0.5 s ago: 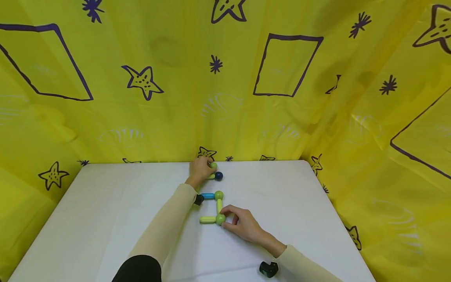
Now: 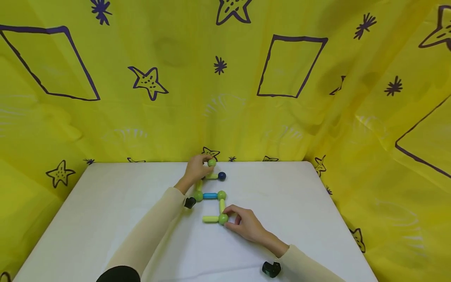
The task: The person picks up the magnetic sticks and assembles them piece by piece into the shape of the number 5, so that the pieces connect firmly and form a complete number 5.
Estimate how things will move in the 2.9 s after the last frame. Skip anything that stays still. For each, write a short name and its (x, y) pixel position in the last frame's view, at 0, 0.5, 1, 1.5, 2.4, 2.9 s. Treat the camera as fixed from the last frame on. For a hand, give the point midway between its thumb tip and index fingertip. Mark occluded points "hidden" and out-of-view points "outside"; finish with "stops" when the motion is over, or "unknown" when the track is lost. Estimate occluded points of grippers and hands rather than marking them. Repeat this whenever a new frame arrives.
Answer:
green magnetic ball: (211, 162) (200, 175) (192, 198) (192, 213) (197, 219) (197, 212)
left hand: (216, 164) (203, 177) (197, 199) (199, 214) (203, 220) (204, 214)

